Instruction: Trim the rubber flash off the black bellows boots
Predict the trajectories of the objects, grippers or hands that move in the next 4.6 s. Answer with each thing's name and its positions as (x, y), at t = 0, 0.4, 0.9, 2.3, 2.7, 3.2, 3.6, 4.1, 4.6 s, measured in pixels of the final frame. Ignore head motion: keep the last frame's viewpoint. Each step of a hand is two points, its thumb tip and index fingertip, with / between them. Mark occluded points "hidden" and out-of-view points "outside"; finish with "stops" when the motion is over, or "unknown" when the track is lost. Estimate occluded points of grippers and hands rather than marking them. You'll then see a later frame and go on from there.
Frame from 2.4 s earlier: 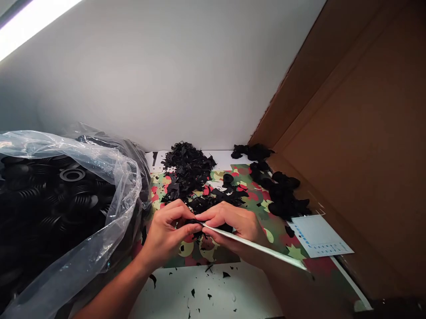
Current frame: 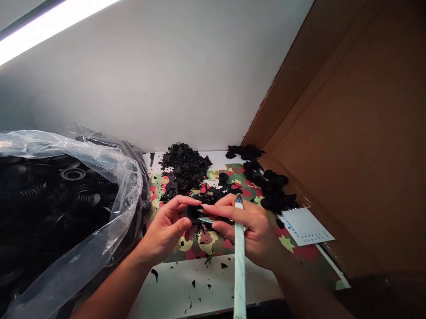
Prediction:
white flat trimming knife: (240, 259) (233, 261) (229, 262) (218, 253) (260, 234) (277, 241) (244, 246) (215, 221) (233, 218)
metal thread snips: (220, 222) (213, 230) (211, 230) hidden (260, 226) (271, 233) (278, 236) stops
black rubber bellows boot: (194, 213) (192, 213) (193, 215) (193, 212) (192, 213) (90, 220) hidden hidden hidden
black rubber bellows boot: hidden hidden hidden hidden hidden hidden hidden (202, 203) (189, 200)
left hand: (191, 221)/(198, 204) (194, 225)/(198, 202) (194, 225)/(199, 204) (197, 221)/(198, 203) (198, 222)/(198, 206) (109, 213)/(122, 185) unknown
right hand: (216, 223)/(202, 209) (209, 229)/(196, 218) (211, 226)/(197, 222) (214, 220)/(197, 218) (255, 212)/(251, 205) (267, 225)/(264, 222) (232, 224)/(228, 217) (204, 205)/(196, 189) (202, 200)/(199, 201)

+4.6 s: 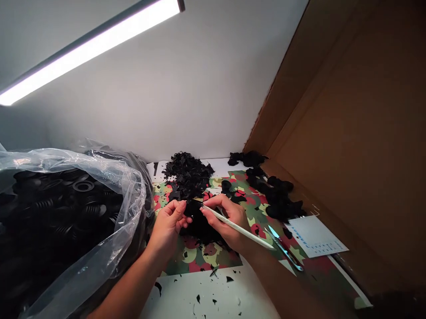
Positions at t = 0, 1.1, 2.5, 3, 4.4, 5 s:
white flat trimming knife: (236, 228) (226, 214) (197, 229) (212, 201) (253, 206) (237, 203)
black rubber bellows boot: (192, 209) (198, 214) (194, 218) (204, 215) (192, 206) (199, 210)
left hand: (190, 201)/(186, 211) (205, 220)/(197, 210) (201, 221)/(202, 213) (207, 217)/(209, 218) (188, 204)/(190, 197) (201, 216)/(190, 204)
right hand: (205, 210)/(202, 210) (216, 204)/(213, 212) (208, 213)/(205, 223) (217, 201)/(213, 208) (255, 191)/(218, 206) (202, 210)/(203, 221)

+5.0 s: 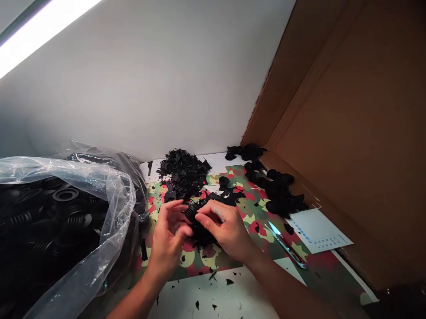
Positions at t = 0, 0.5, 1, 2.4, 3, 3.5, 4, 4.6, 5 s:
white flat trimming knife: (233, 205) (220, 203) (207, 219) (220, 210) (232, 217) (242, 238) (235, 250) (222, 273) (238, 246)
black rubber bellows boot: (192, 214) (190, 216) (191, 225) (191, 220) (189, 224) (190, 234) (185, 234) (183, 230) (184, 221)
left hand: (195, 222)/(184, 208) (193, 222)/(188, 214) (204, 227)/(197, 220) (198, 229)/(189, 216) (194, 230)/(187, 223) (200, 238)/(190, 238) (195, 244)/(189, 237) (196, 240)/(188, 232) (189, 226)/(186, 212)
right hand: (196, 214)/(198, 225) (194, 217)/(202, 227) (208, 214)/(202, 223) (196, 214)/(207, 230) (211, 210)/(205, 227) (198, 235)/(204, 240) (196, 240)/(196, 244) (196, 234)/(189, 242) (201, 224)/(202, 229)

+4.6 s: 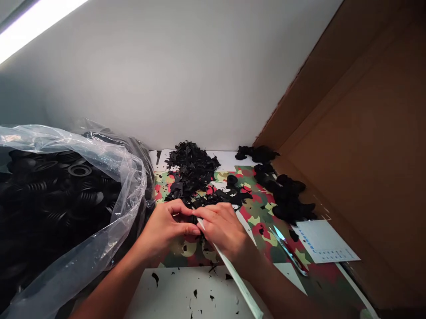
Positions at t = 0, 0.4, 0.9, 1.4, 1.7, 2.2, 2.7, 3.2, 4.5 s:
white flat trimming knife: (228, 265) (247, 241) (239, 251) (236, 250) (233, 253) (232, 235) (252, 223) (264, 204) (240, 230)
black rubber bellows boot: (190, 219) (191, 210) (189, 212) (187, 213) (187, 215) (192, 212) (156, 201) (94, 183) hidden
left hand: (203, 230)/(195, 221) (197, 216)/(194, 202) (195, 216)/(190, 208) (195, 212)/(186, 214) (195, 214)/(189, 215) (197, 214)/(182, 193) (210, 267)/(226, 270) (138, 179)/(135, 173) (205, 209)/(194, 219)
right hand: (204, 224)/(196, 231) (210, 215)/(210, 220) (204, 220)/(201, 226) (204, 220)/(199, 225) (204, 220)/(200, 227) (208, 208)/(201, 206) (219, 202)/(223, 211) (235, 187)/(239, 198) (211, 207)/(208, 214)

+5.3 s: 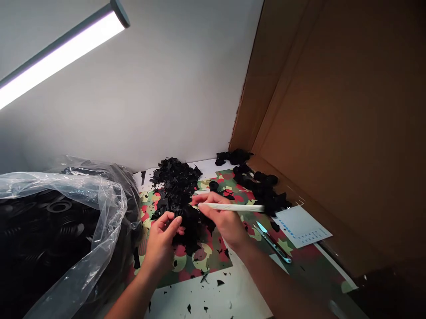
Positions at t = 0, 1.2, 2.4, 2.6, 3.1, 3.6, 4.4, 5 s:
white flat trimming knife: (230, 207) (221, 230) (218, 238) (214, 250) (227, 218) (220, 242) (219, 226) (207, 242)
left hand: (183, 215)/(177, 221) (187, 221)/(180, 231) (177, 215)/(175, 223) (179, 217)/(175, 228) (171, 215)/(172, 222) (178, 218)/(175, 226) (177, 216)/(180, 225) (178, 212)/(181, 221)
right hand: (200, 203)/(201, 210) (191, 215)/(192, 221) (188, 217)/(187, 225) (187, 219)/(185, 228) (198, 207)/(202, 217) (189, 218)/(187, 225) (199, 206)/(193, 211) (181, 225)/(179, 217)

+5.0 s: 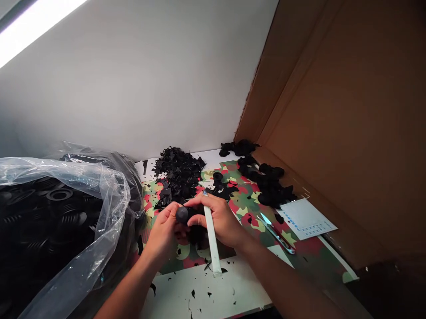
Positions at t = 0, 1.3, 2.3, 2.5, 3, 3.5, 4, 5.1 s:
white flat trimming knife: (212, 234) (191, 239) (203, 239) (203, 234) (218, 240) (237, 238) (228, 239) (218, 195)
left hand: (181, 204)/(184, 212) (186, 202)/(186, 216) (190, 212)/(184, 199) (191, 215)/(186, 204) (189, 215)/(185, 210) (190, 218)/(187, 214) (189, 219)/(187, 215) (192, 217)/(186, 206)
right hand: (184, 217)/(182, 208) (192, 215)/(188, 226) (186, 210)/(191, 215) (188, 207)/(193, 215) (198, 203)/(196, 206) (193, 220)/(196, 222) (190, 221)/(192, 227) (191, 205)/(198, 218)

